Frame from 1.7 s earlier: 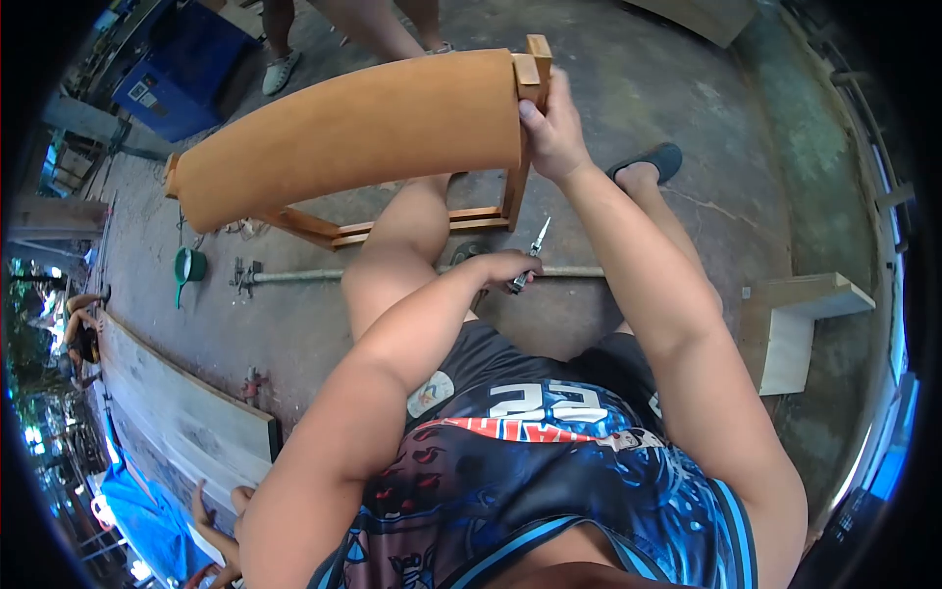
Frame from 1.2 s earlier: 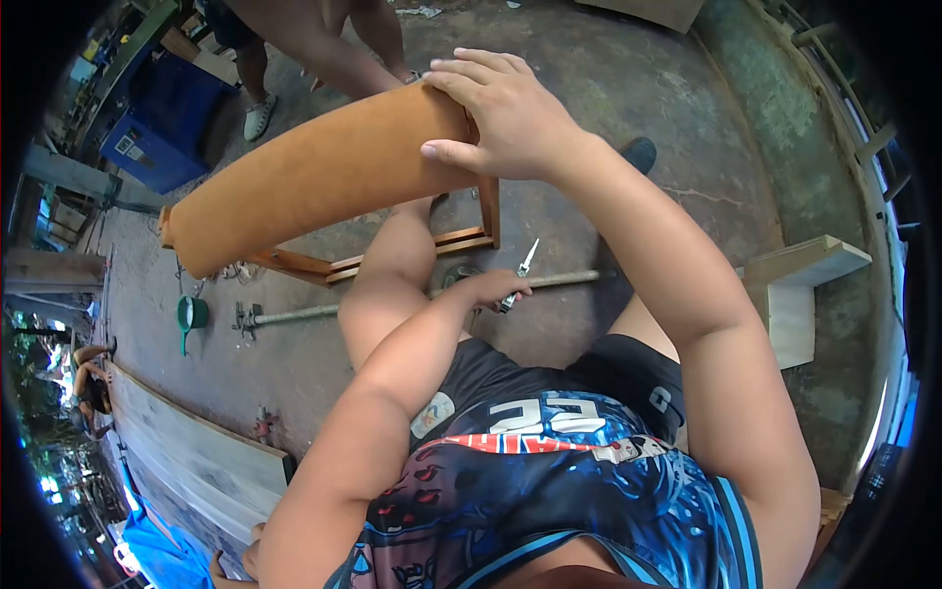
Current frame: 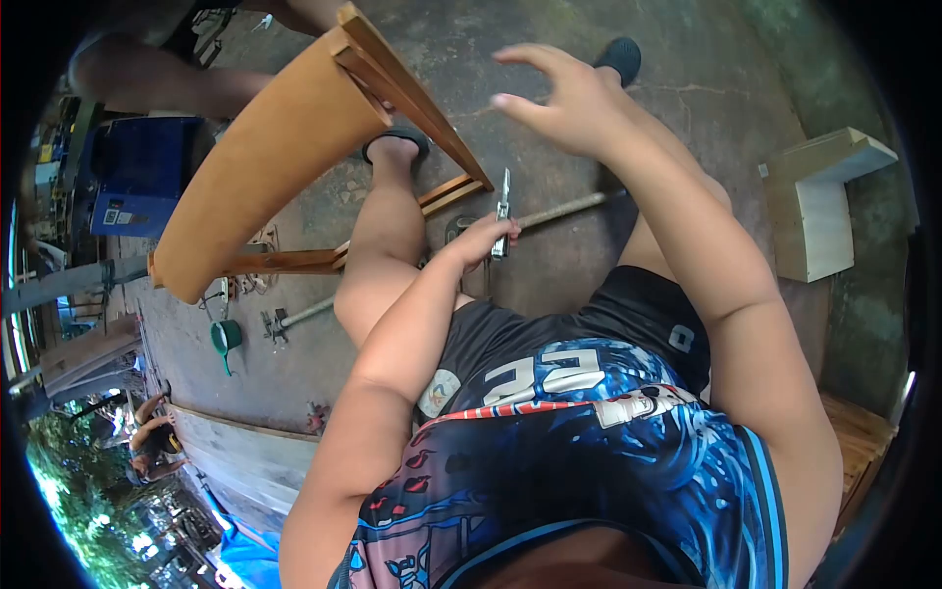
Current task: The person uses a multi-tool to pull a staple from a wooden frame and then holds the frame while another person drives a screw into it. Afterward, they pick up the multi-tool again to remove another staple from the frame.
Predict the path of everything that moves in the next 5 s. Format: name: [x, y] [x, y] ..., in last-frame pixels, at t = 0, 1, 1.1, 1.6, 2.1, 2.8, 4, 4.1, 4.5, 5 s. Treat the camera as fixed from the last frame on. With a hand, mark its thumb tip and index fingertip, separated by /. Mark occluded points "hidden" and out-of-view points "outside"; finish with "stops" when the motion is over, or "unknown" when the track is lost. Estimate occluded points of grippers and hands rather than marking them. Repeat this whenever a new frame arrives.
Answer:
metal multi-tool pliers: [502, 224] [488, 170] [488, 170] [482, 166] [481, 159] [482, 165] stops
left hand: [515, 224]/[516, 224] [491, 159]/[500, 164] [493, 160]/[500, 167] [477, 152]/[496, 158] [481, 148]/[500, 144] [477, 152]/[499, 152] [474, 156]/[496, 161] [478, 158]/[494, 164] [454, 150]/[496, 159] [456, 151]/[491, 159]
right hand: [504, 102]/[507, 56] [535, 160]/[529, 144] [519, 153]/[511, 138] [493, 157]/[470, 137] [496, 158]/[466, 132] [493, 156]/[464, 135] [499, 164]/[464, 140] [498, 163]/[464, 137] [502, 163]/[468, 138] [503, 164]/[469, 145]

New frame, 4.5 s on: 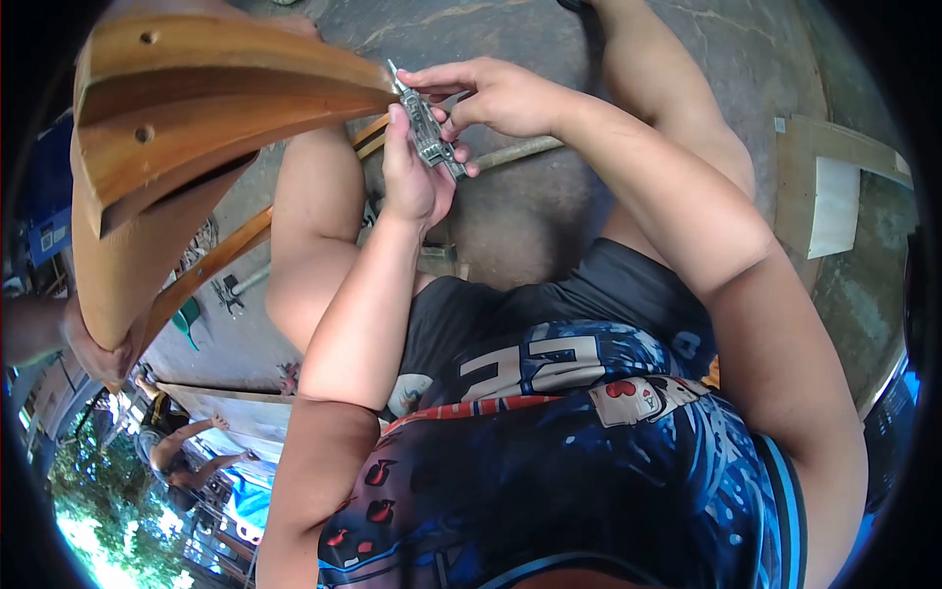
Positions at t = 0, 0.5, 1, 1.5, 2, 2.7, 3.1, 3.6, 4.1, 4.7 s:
metal multi-tool pliers: [425, 128] [419, 133] [417, 131] [424, 136] [430, 136] [431, 139] [432, 139] [427, 144] [426, 144] [420, 149]
wooden chair frame with tan padding: [184, 147] [184, 147] [184, 147] [211, 161] [199, 163] [206, 169] [203, 168] [196, 177] [201, 176] [202, 169]
left hand: [379, 110]/[447, 114] [384, 106]/[439, 110] [373, 117]/[439, 95] [368, 123]/[445, 99] [412, 119]/[447, 102] [430, 132]/[449, 121] [431, 130]/[450, 120] [430, 136]/[442, 124] [429, 138]/[441, 129] [415, 138]/[436, 132]
right hand: [456, 124]/[401, 86] [457, 121]/[404, 93] [448, 93]/[424, 64] [411, 84]/[418, 89] [401, 80]/[408, 85] [389, 81]/[401, 88] stops

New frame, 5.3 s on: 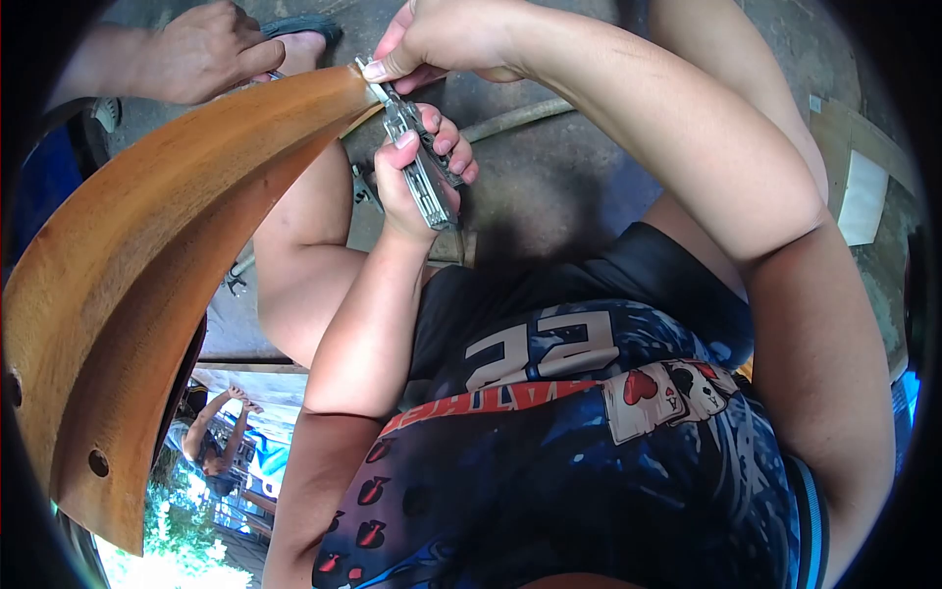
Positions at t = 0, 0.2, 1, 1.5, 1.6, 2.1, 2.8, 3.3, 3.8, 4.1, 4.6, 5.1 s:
wooden chair frame with tan padding: [155, 236] [156, 236] [149, 235] [155, 233] [156, 235] [158, 230] [160, 222] [162, 224] [160, 220] [153, 215] [152, 211] [184, 242]
left hand: [401, 135]/[430, 125] [398, 135]/[431, 126] [410, 131]/[436, 124] [377, 126]/[433, 121] [388, 129]/[433, 125] [397, 128]/[428, 129] [405, 121]/[434, 129] [409, 127]/[430, 130] [407, 127]/[428, 133] [406, 126]/[427, 132] stops
right hand: [371, 70]/[381, 73] [372, 71]/[381, 76] [370, 46]/[380, 81] [370, 63]/[381, 92] [367, 69]/[380, 98] [365, 62]/[372, 79] [364, 64]/[371, 81] [366, 63]/[371, 78] [366, 64]/[371, 79] [367, 63]/[371, 78] [365, 62]/[369, 77] [349, 67]/[366, 71]

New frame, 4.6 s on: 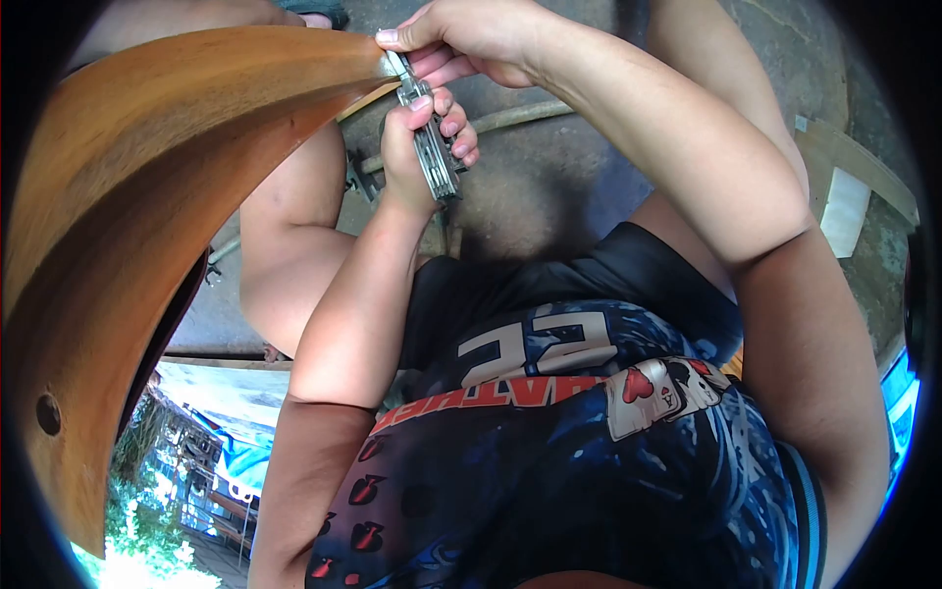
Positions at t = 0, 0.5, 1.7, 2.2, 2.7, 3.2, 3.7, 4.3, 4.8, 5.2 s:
metal multi-tool pliers: [425, 127] [430, 125] [431, 130] [372, 384] [216, 392] [131, 388] [86, 384] [49, 365] [65, 348] [54, 326]
wooden chair frame with tan padding: [140, 169] [168, 208] [185, 180] [124, 325] [133, 322] [133, 322] [92, 284] [71, 265] [88, 241] [114, 165]
left hand: [419, 99]/[438, 109] [421, 94]/[438, 105] [415, 91]/[443, 101] [386, 409]/[353, 356] outside outside [69, 416]/[64, 378] [35, 382]/[32, 354] [42, 364]/[47, 351] [44, 343]/[43, 324]
right hand: [388, 33]/[389, 49] [373, 34]/[386, 43] [392, 46]/[394, 60] [292, 244]/[153, 19] unknown

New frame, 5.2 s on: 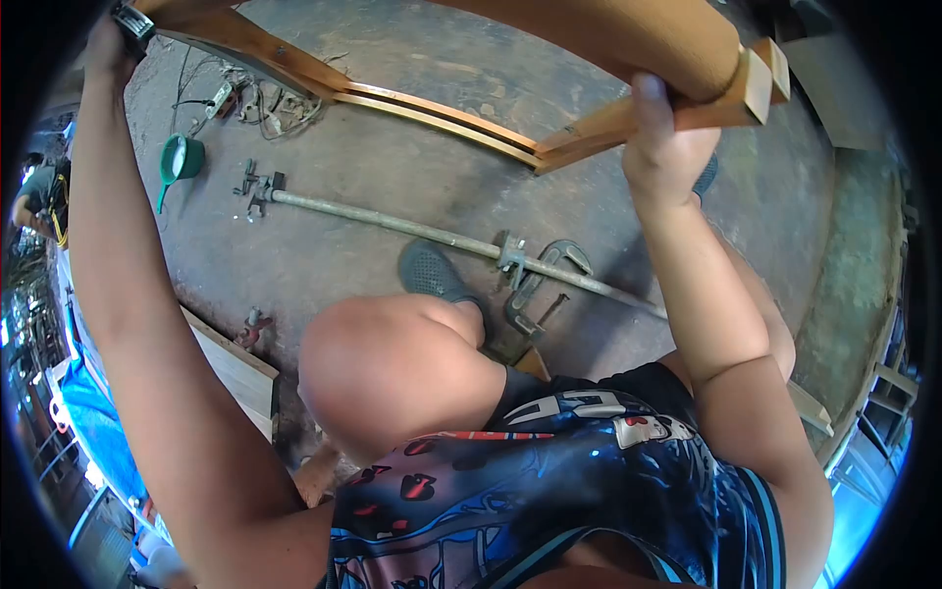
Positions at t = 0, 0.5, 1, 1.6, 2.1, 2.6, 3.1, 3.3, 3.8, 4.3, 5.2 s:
metal multi-tool pliers: [132, 22] [124, 38] [108, 47] [95, 77] [393, 173] [572, 240] [601, 237] [577, 196] [553, 169] [553, 177] [545, 183]
wooden chair frame with tan padding: [508, 52] [488, 41] [482, 62] [444, 45] outside [450, 8] [418, 7] [418, 7] [428, 15] [431, 19] [421, 12]
right hand: [645, 71]/[666, 35] [645, 84]/[687, 44] [618, 81]/[647, 36] [589, 14]/outside [602, 62]/[652, 29] [663, 163]/[641, 135] [647, 193]/[623, 188] [612, 168]/[591, 171] [586, 144]/[572, 150] [578, 142]/[571, 149] [576, 131]/[568, 138]

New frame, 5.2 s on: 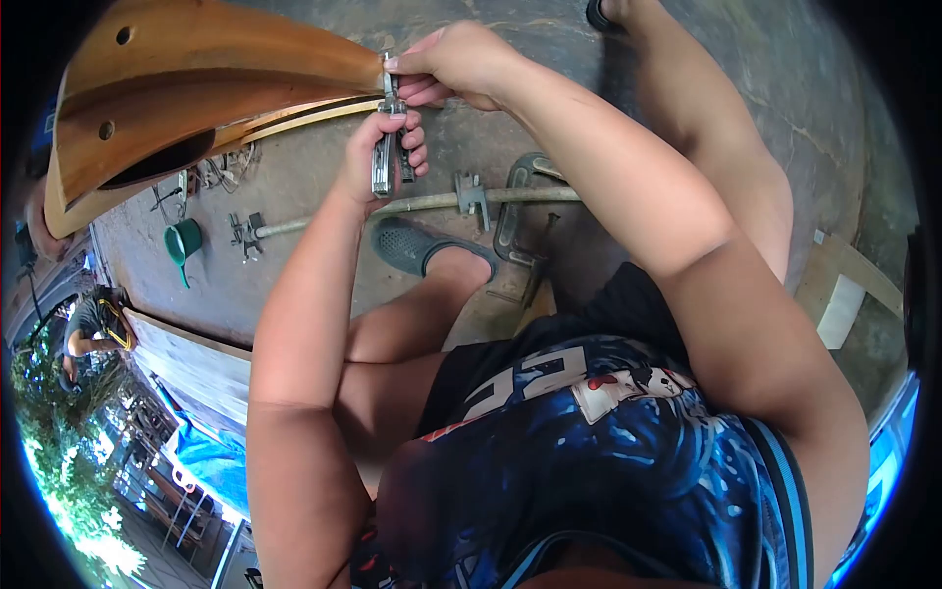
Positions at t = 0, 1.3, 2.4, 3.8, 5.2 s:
metal multi-tool pliers: [389, 135] [388, 153] [389, 153] [386, 159] [385, 162]
wooden chair frame with tan padding: [184, 96] [186, 116] [184, 116] [182, 127] [181, 128]
left hand: [396, 116]/[412, 124] [397, 123]/[404, 140] [397, 126]/[403, 143] [393, 134]/[402, 150] [389, 138]/[401, 150]
right hand: [387, 63]/[397, 71] [384, 74]/[397, 81] [384, 76]/[398, 82] [384, 83]/[398, 88] [385, 84]/[398, 88]

